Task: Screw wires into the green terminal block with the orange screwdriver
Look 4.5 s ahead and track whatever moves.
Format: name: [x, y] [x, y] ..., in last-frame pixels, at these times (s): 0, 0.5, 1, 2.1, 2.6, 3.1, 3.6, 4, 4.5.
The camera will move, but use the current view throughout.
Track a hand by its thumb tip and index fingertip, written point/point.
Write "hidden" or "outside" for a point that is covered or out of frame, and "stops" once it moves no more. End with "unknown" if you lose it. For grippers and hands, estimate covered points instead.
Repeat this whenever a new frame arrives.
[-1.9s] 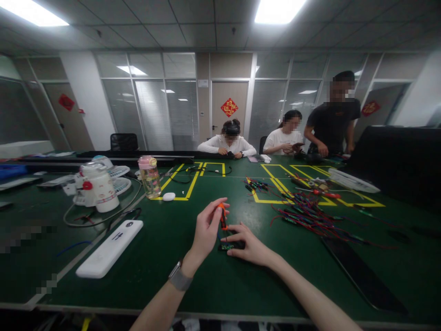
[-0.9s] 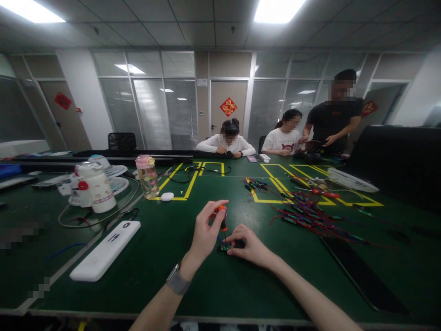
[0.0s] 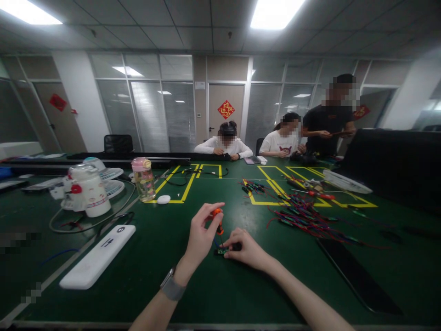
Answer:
right hand: [224, 256]/[220, 249] [223, 256]/[221, 249] [223, 256]/[220, 248] [223, 259]/[220, 248] [224, 258]/[220, 249] [223, 256]/[221, 248] [226, 257]/[222, 249] [226, 255]/[225, 251] [224, 254]/[228, 254]

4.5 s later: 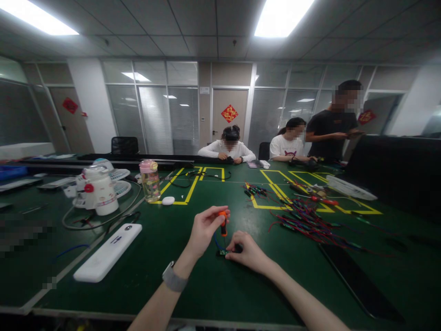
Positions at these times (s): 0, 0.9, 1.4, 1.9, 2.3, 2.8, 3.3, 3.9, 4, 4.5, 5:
left hand: [226, 216]/[228, 209] [225, 217]/[227, 211] [226, 218]/[232, 210] [228, 219]/[237, 209] [223, 224]/[229, 208] [225, 224]/[230, 212] [226, 223]/[229, 213] [228, 225]/[229, 215] [226, 224]/[229, 213] [226, 223]/[226, 215] [223, 221]/[223, 213]

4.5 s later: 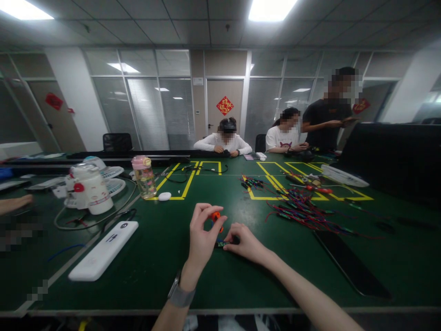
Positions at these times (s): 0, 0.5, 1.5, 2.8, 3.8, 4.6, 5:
orange and black screwdriver: [220, 226] [217, 226] [218, 225] [217, 218] [221, 220] stops
left hand: [222, 216]/[222, 208] [219, 214]/[219, 206] [219, 214]/[220, 203] [215, 204]/[220, 195] [223, 202]/[226, 201] [228, 210]/[232, 203] [226, 209]/[230, 199]

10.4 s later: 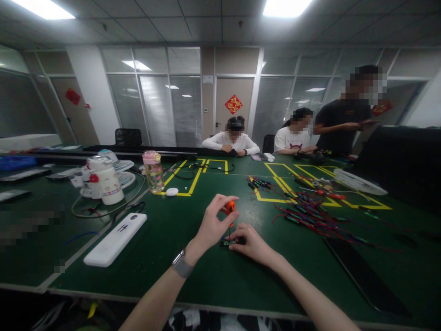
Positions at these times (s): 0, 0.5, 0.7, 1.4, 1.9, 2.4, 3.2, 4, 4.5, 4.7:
left hand: [237, 212]/[239, 200] [231, 206]/[238, 194] [232, 207]/[238, 194] [233, 208]/[239, 201] [231, 207]/[239, 198] [230, 205]/[238, 196] [234, 207]/[237, 201] [231, 205]/[234, 196] [232, 207]/[236, 197] [229, 205]/[237, 196]

